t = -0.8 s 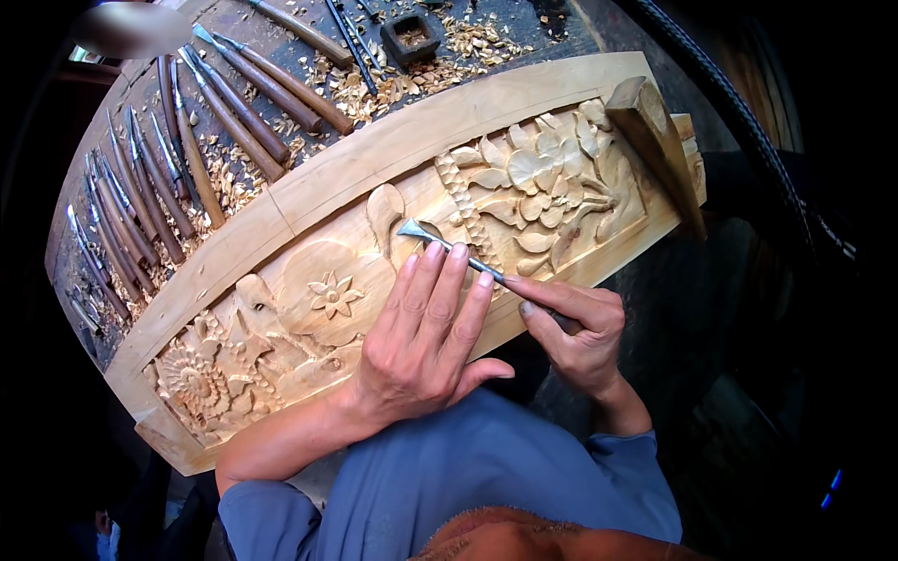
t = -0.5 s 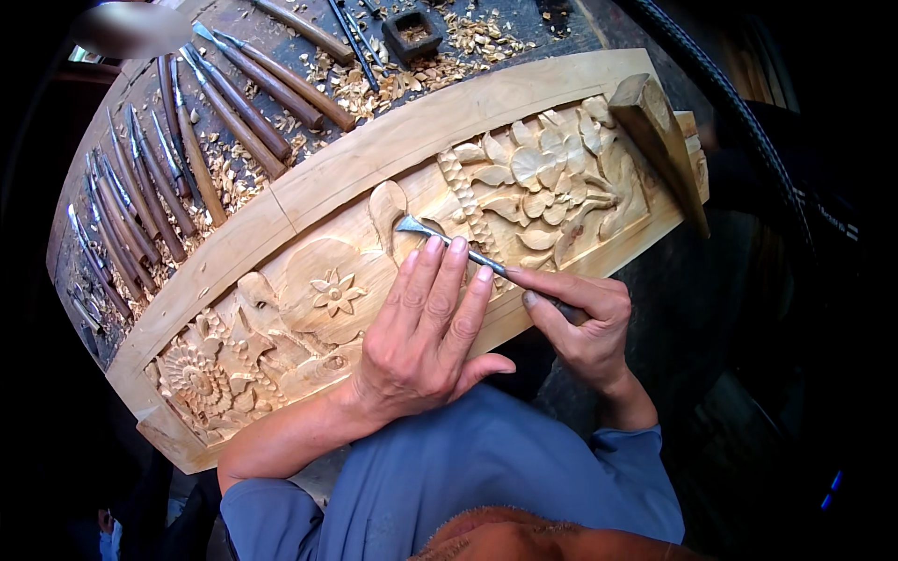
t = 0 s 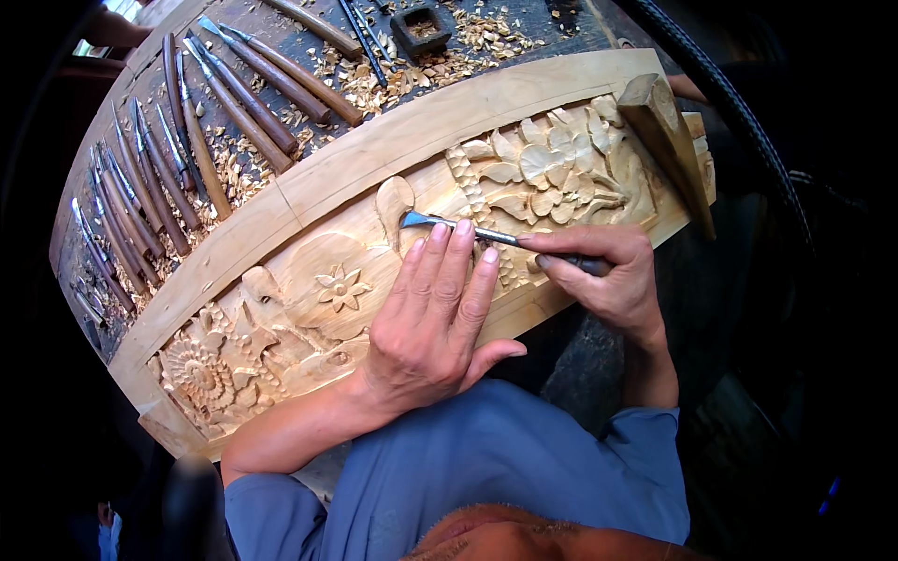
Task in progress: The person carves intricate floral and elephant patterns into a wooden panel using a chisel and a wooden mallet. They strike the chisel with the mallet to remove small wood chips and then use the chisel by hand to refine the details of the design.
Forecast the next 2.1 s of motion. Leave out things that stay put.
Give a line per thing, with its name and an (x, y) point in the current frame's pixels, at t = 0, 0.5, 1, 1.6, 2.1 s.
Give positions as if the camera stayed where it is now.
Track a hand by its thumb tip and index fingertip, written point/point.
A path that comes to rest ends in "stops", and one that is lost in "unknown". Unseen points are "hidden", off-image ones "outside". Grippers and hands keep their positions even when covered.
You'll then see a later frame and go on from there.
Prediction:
flared-blade chisel with dark handle: (502, 240) (577, 194) (555, 190) (368, 66) (314, 16)
left hand: (522, 346)/(487, 249) (514, 382)/(505, 355) (518, 377)/(509, 354) (382, 266)/(375, 255) (338, 285)/(326, 288)
right hand: (547, 260)/(525, 235) (610, 241)/(603, 208) (578, 233)/(578, 198) (401, 102)/(390, 71) (308, 27)/(306, 7)

